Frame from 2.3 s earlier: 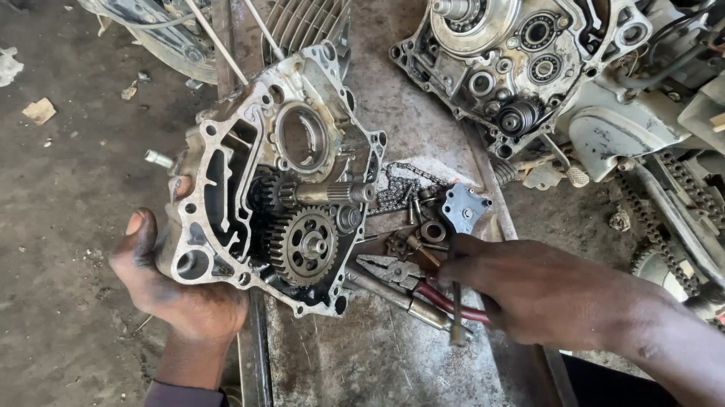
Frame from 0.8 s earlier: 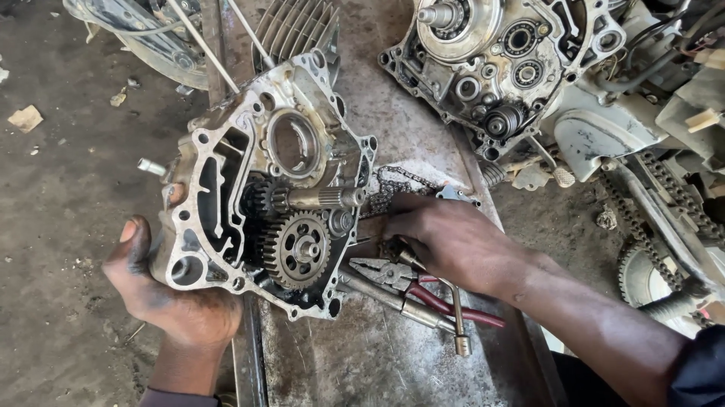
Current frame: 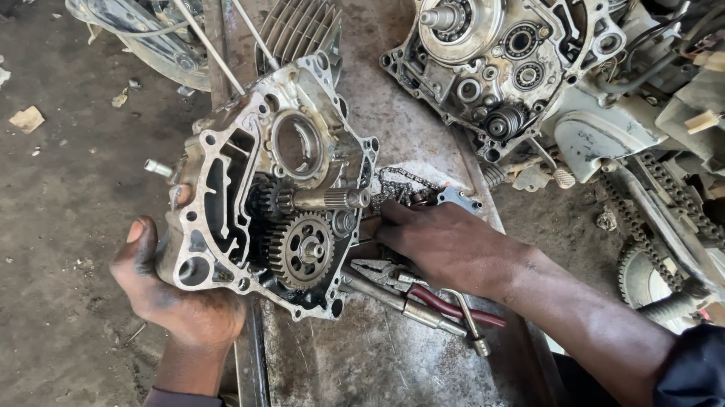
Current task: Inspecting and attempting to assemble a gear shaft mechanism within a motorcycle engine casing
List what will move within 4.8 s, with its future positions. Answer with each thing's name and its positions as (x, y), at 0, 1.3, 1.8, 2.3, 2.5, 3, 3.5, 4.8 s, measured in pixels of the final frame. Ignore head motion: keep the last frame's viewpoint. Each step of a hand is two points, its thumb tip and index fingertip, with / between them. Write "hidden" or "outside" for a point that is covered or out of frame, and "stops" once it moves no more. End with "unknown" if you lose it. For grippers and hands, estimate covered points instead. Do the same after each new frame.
left hand: (137, 228)/(196, 163) (136, 229)/(190, 189) (139, 228)/(194, 181) (135, 226)/(194, 172) (138, 224)/(199, 168) (140, 231)/(186, 194) (145, 228)/(202, 183) (138, 227)/(213, 181)
right hand: (428, 242)/(394, 249) (405, 259)/(394, 232) (408, 200)/(381, 163) (338, 239)/(369, 235) (339, 239)/(339, 200) (315, 250)/(334, 196) (304, 275)/(301, 200) (277, 285)/(325, 196)

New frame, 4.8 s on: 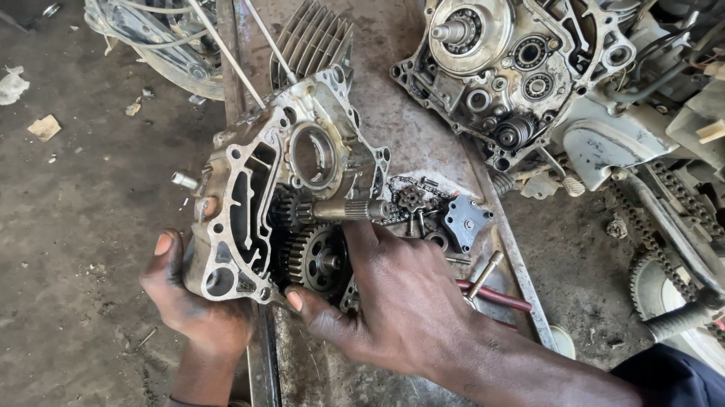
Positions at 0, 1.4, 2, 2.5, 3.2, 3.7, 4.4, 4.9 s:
silver crankcase half with long studs: (288, 201) (281, 203) (281, 214) (284, 226) (288, 226) (287, 226) stops
dark grooved shift drum: hidden (347, 225) (340, 228) (339, 241) hidden hidden hidden hidden
left hand: (161, 236)/(232, 191) (150, 232)/(209, 175) (158, 252)/(189, 205) (178, 267)/(216, 220) (179, 260)/(218, 215) (177, 259)/(215, 220) (175, 264)/(216, 214) (174, 264)/(210, 219)
right hand: (295, 293)/(340, 206) (341, 250)/(343, 218) (330, 257)/(336, 224) (325, 264)/(348, 232) (329, 242)/(321, 233) (324, 242)/(319, 233) (331, 238)/(302, 222) (334, 244)/(319, 231)

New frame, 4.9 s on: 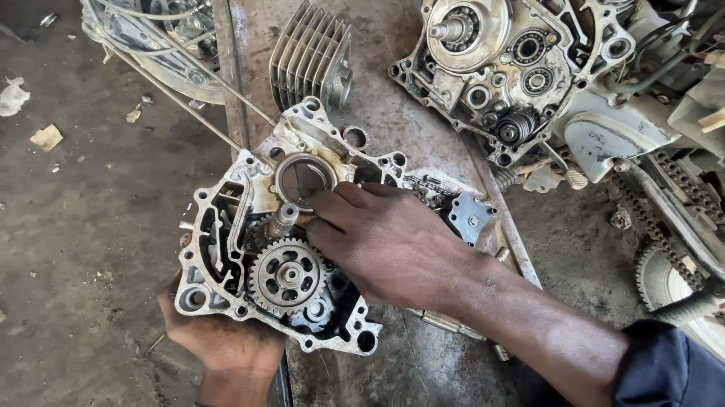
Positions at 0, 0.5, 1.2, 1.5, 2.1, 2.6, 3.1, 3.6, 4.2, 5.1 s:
short steel rod: hidden hidden (331, 217) (426, 141) (436, 202) (435, 210) (433, 222) stops
right hand: (341, 246)/(325, 234) (322, 241)/(326, 230) (342, 214)/(335, 213) (406, 123)/(413, 155) (428, 179)/(443, 204) (384, 205)/(390, 210) (335, 268)/(317, 239) (329, 246)/(302, 230) (340, 282)/(341, 231) (341, 279)/(333, 215)

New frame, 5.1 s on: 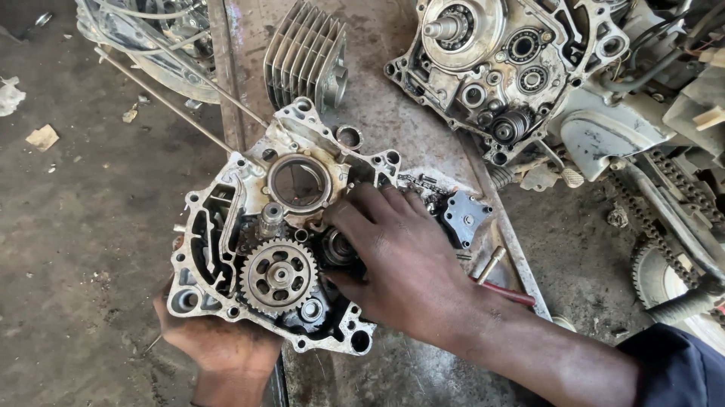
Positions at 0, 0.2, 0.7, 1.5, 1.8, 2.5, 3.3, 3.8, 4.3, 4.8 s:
dark grooved shift drum: (340, 245) (338, 246) (339, 244) (443, 121) (455, 157) (446, 160) (439, 169) stops
small steel shift fork: (301, 236) (301, 236) (301, 236) (301, 236) (301, 236) (301, 236) (301, 236) (304, 239) (306, 242) (322, 257)
left hand: (178, 273)/(217, 217) (178, 276)/(215, 224) (181, 273)/(222, 224) (172, 282)/(203, 225) (162, 299)/(183, 240) (163, 300)/(184, 242) (165, 289)/(200, 232) (179, 281)/(210, 221) (177, 279)/(217, 222) (176, 279)/(219, 219)
right hand: (335, 278)/(326, 215) (337, 282)/(334, 228) (332, 277)/(330, 217) (446, 94)/(440, 113) (439, 153)/(456, 128) (431, 169)/(431, 137) (355, 224)/(347, 202) (282, 340)/(286, 234) (343, 275)/(297, 237) (325, 277)/(322, 256)

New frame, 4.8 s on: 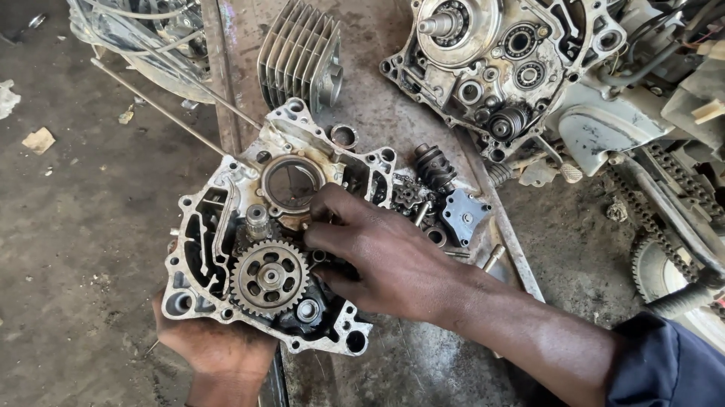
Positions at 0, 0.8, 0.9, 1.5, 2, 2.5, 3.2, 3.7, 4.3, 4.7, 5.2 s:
small steel shift fork: (318, 256) (341, 244) (352, 227) (407, 225) hidden hidden hidden hidden hidden hidden hidden
left hand: (172, 280)/(215, 219) (164, 283)/(206, 222) (166, 287)/(205, 224) (167, 281)/(197, 248) (156, 297)/(198, 222) (172, 281)/(211, 216) stops
right hand: (322, 276)/(319, 255) (346, 257)/(350, 246) (365, 237)/(355, 227) (418, 237)/(409, 231) (323, 276)/(311, 261) (317, 277)/(322, 253) (318, 274)/(329, 256) (326, 276)/(335, 259) (335, 266)/(334, 260) (319, 286)/(333, 251) (315, 277)/(331, 256)

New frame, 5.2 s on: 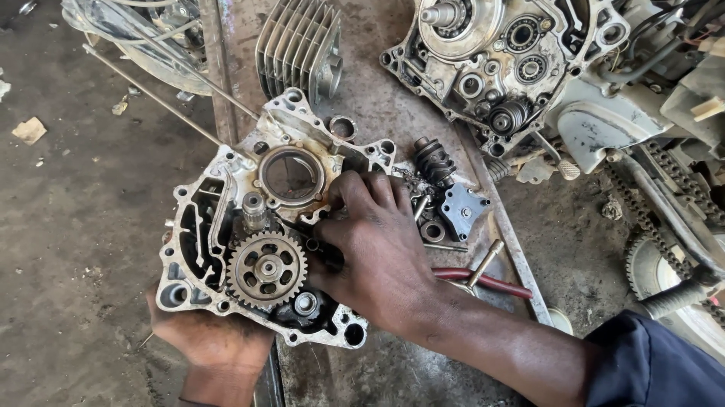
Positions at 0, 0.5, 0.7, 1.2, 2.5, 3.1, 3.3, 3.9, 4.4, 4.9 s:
silver crankcase half with long studs: (275, 219) (276, 218) (275, 218) (279, 216) (281, 220) (283, 220) (282, 218) (286, 219) (285, 219) (292, 218)
splined shaft with small gears: (254, 213) (254, 213) (254, 213) (254, 213) (268, 214) (271, 208) (261, 217) (285, 213) (277, 203) (273, 215)
left hand: (161, 273)/(202, 208) (168, 272)/(206, 212) (169, 270)/(210, 212) (171, 262)/(210, 223) (230, 254)/(214, 225) (238, 252)/(218, 222) (250, 259)/(244, 241) (246, 255)/(227, 220) (249, 253)/(230, 224) (262, 259)/(222, 218)
right hand: (311, 270)/(328, 250) (318, 265)/(335, 252) (322, 272)/(338, 260) (256, 335)/(281, 228) (259, 232)/(256, 206) (254, 228)/(253, 192) (254, 242)/(246, 209) (278, 226)/(291, 196) (287, 219)/(277, 207) (266, 238)/(251, 206)

